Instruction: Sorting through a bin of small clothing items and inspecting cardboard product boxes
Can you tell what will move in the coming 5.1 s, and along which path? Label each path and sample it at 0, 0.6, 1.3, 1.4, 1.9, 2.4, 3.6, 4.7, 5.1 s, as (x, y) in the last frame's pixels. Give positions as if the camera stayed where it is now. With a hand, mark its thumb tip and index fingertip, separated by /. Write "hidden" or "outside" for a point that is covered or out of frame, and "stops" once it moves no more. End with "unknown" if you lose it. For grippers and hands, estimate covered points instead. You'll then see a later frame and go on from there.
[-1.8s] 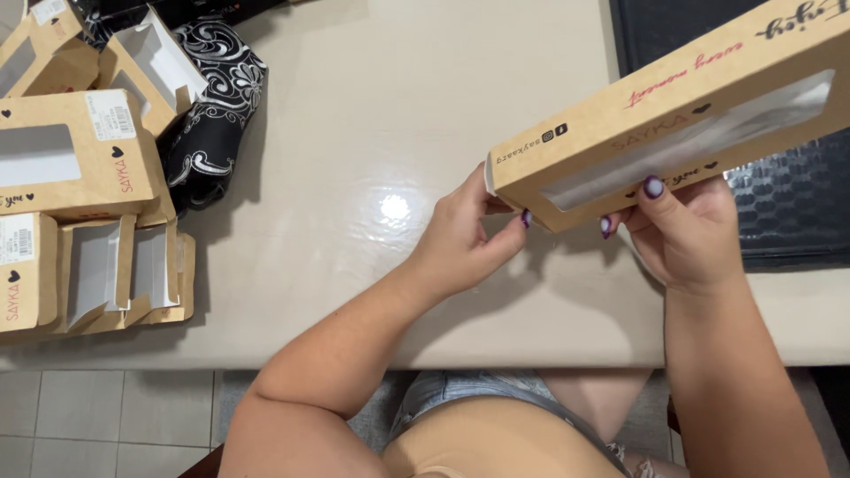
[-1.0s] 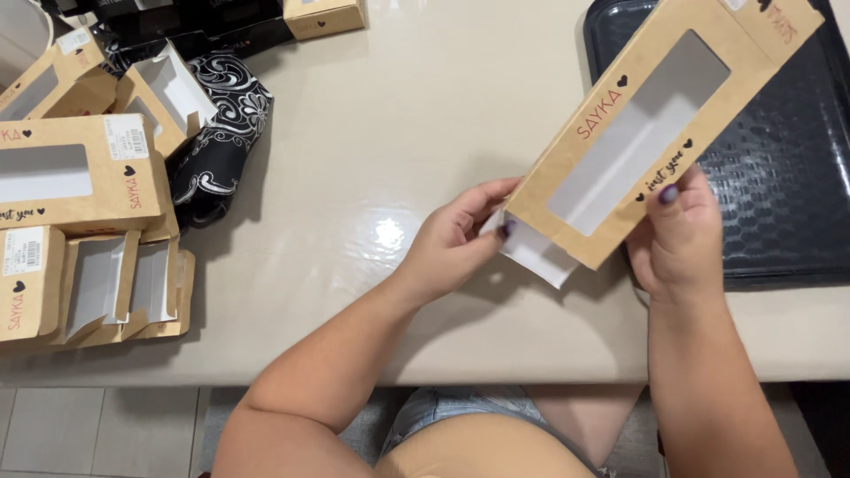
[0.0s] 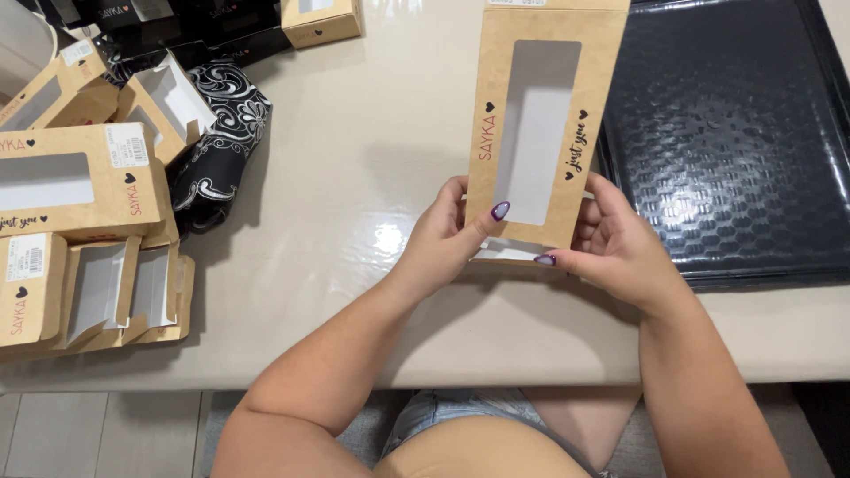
kraft cardboard window box: (537, 133) (511, 127) (544, 193) (560, 218) (283, 38) (18, 114) (183, 84) (64, 116) (42, 104)
left hand: (501, 206)/(492, 190) (504, 209)/(488, 191) (502, 214)/(483, 236) (511, 236)/(494, 249) (315, 122)/(317, 125) (123, 135)/(130, 124) (313, 116)/(296, 78) (69, 100)/(76, 83) (319, 36)/(301, 13)
right hand: (541, 256)/(562, 163) (565, 243)/(577, 160) (576, 212)/(577, 183) (611, 192)/(607, 164) (641, 191)/(614, 172) (623, 168)/(597, 177) (582, 190)/(569, 196) (567, 200)/(559, 206) (562, 206)/(558, 205)

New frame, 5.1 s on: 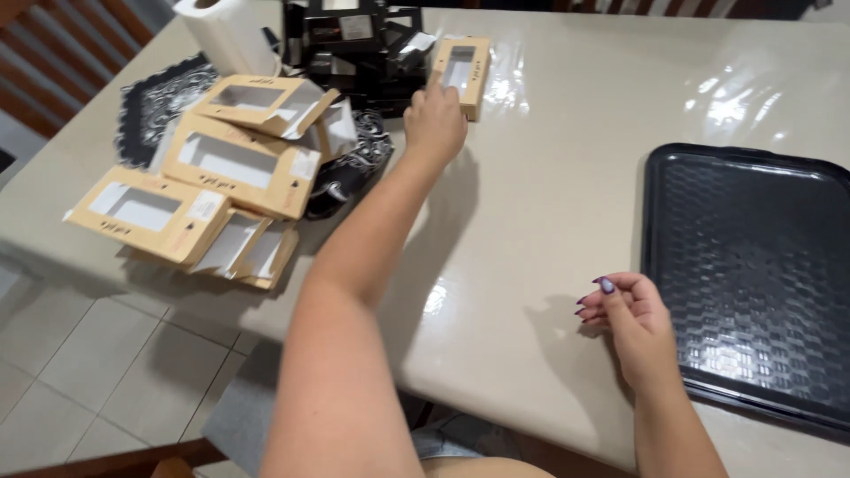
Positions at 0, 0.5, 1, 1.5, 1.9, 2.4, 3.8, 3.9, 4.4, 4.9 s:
kraft cardboard window box: (460, 70) (464, 59) (552, 78) (677, 256) (663, 257) (669, 256) (663, 255) (661, 257) (654, 251) (631, 253)
left hand: (455, 111)/(448, 94) (488, 97)/(441, 73) (534, 137)/(506, 90) (570, 314)/(575, 240) (534, 286)/(553, 255) (538, 290)/(552, 259) (536, 288)/(553, 257) (534, 289)/(553, 257) (532, 290)/(553, 263) (542, 278)/(536, 211)
right hand: (608, 285)/(605, 284) (615, 284)/(612, 281) (628, 278)/(621, 276) (678, 268)/(667, 266) (667, 277)/(664, 259) (668, 282)/(669, 259) (663, 286)/(658, 268) (662, 287)/(649, 280) (675, 275)/(691, 241) (714, 272)/(729, 252)

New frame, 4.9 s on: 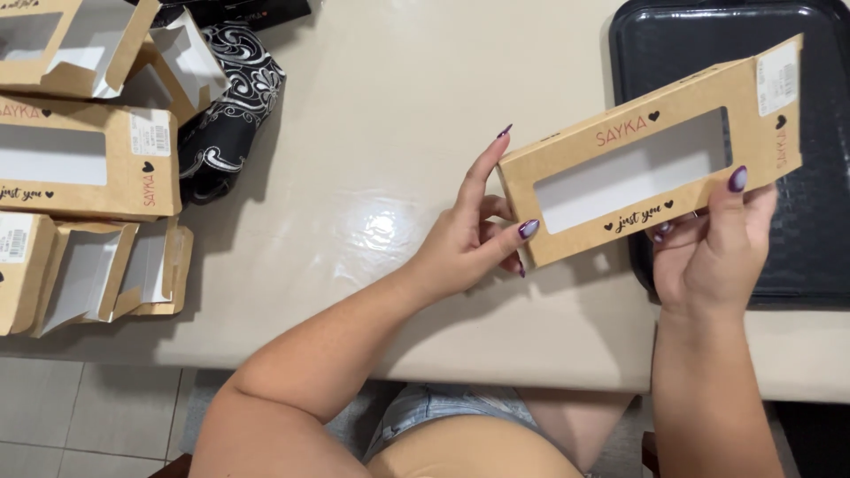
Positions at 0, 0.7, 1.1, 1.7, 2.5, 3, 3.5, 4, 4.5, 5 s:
kraft cardboard window box: (632, 170) (637, 168) (635, 167) (660, 155) (622, 149) (522, 137) (542, 154) (570, 239) (562, 262) (541, 271)
left hand: (526, 229)/(499, 136) (517, 221)/(504, 148) (507, 223)/(499, 159) (519, 249)/(540, 228) (519, 251)/(540, 187) (510, 204)/(508, 176) (508, 205)/(512, 190) (524, 235)/(527, 238) (527, 249)/(531, 245) (500, 198)/(511, 169)
right hand: (737, 174)/(741, 139) (728, 174)/(727, 170) (731, 179)/(758, 146) (652, 192)/(637, 170) (660, 195)/(652, 179) (567, 253)/(600, 163) (588, 238)/(597, 175) (619, 218)/(623, 180) (626, 207)/(631, 182) (572, 249)/(575, 203)

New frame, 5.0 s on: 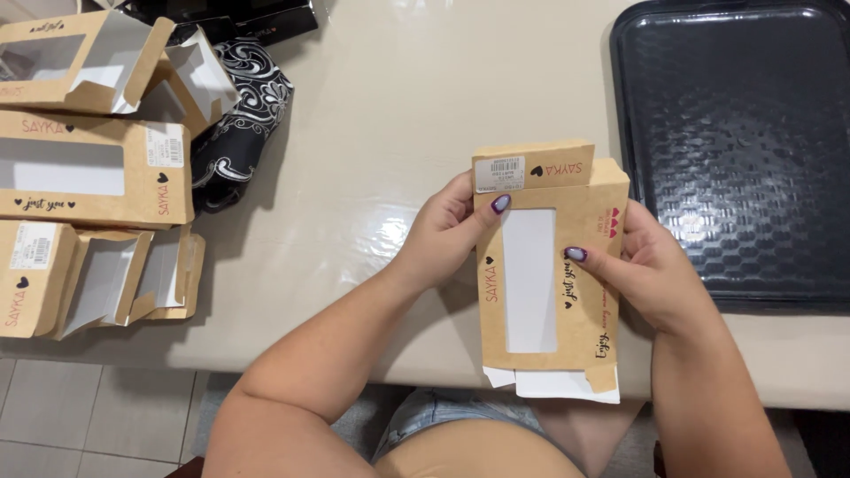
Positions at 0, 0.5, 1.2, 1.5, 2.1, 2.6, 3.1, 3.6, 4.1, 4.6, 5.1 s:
kraft cardboard window box: (545, 276) (556, 196) outside outside (41, 17) stops
black cardboard window box: hidden hidden outside outside outside outside (581, 99) (649, 169) (659, 194) (648, 177) (649, 179)
left hand: (501, 205)/(513, 176) (505, 216)/(501, 228) outside outside outside outside (542, 195)/(559, 175) (513, 241)/(500, 198) (514, 254)/(505, 217) (523, 245)/(503, 215) (519, 240)/(487, 221)
right hand: (574, 255)/(577, 209) (592, 233)/(591, 204) (590, 207)/(592, 209) (584, 211)/(584, 216) (579, 218)/(574, 215) (566, 223)/(560, 226) (637, 208)/(592, 195) (660, 201)/(646, 213) (650, 232)/(645, 204) (646, 220)/(659, 173) (640, 218)/(636, 203)

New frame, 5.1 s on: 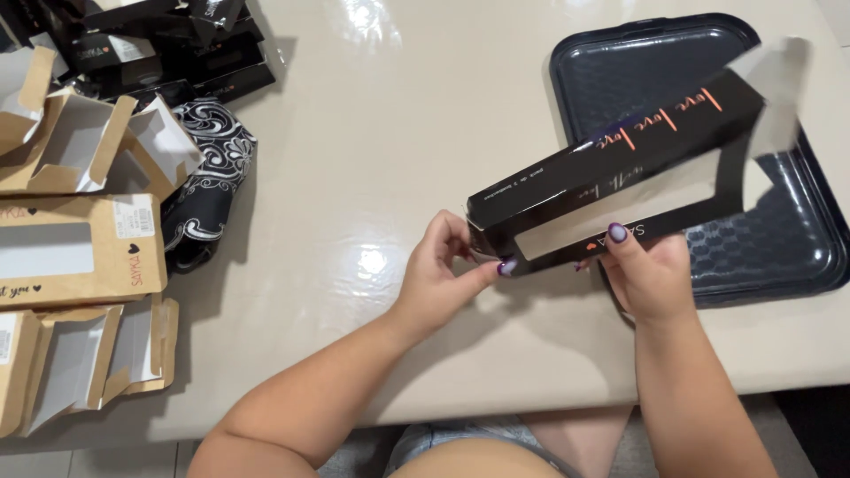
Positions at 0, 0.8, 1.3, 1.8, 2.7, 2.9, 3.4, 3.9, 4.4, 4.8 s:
black cardboard window box: (614, 193) (598, 192) (553, 229) (529, 188) (365, 6) (345, 1) (337, 24) stops
black cardboard window box: outside outside outside outside outside outside (82, 0) outside (608, 201) (534, 242)
left hand: (502, 263)/(469, 249) (491, 244)/(488, 218) (506, 253)/(500, 268) (499, 244)/(501, 263) (348, 44)/(339, 35) (321, 36)/(298, 9) (198, 50)/(186, 36) outside (501, 288)/(494, 287) (435, 238)/(439, 247)
right hand: (611, 228)/(604, 213) (625, 209)/(626, 169) (590, 219)/(580, 205) (560, 244)/(552, 222) (555, 240)/(561, 211) (553, 244)/(556, 216) (558, 242)/(567, 210) (551, 243)/(553, 223) (635, 205)/(585, 203) (569, 243)/(561, 199)

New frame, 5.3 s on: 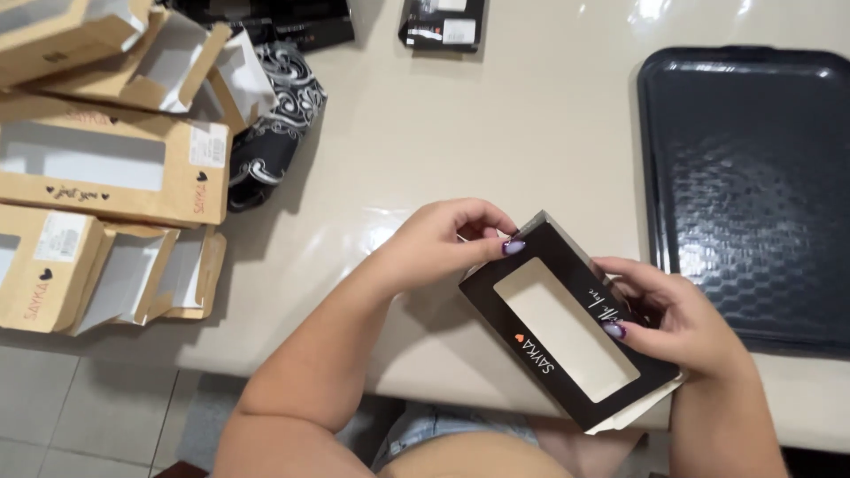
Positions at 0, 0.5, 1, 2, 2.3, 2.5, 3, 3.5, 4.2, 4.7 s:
black cardboard window box: (564, 325) (553, 330) (555, 324) (582, 275) (574, 273) (583, 253) (572, 265) (568, 321) (566, 258) (576, 236)
left hand: (508, 244)/(515, 231) (503, 266)/(483, 246) (505, 259)/(487, 244) (496, 222)/(493, 146) (503, 196)/(481, 141) (520, 227)/(518, 193) (531, 234)/(527, 210) (538, 267)/(558, 257) (547, 259)/(549, 234) (547, 258)/(547, 259)
right hand: (613, 322)/(593, 261) (603, 330)/(575, 278) (596, 323)/(570, 287) (628, 276)/(601, 251) (613, 289)/(596, 253) (625, 266)/(604, 241) (610, 285)/(581, 265) (654, 292)/(652, 241) (624, 272)/(621, 228) (609, 275)/(615, 242)

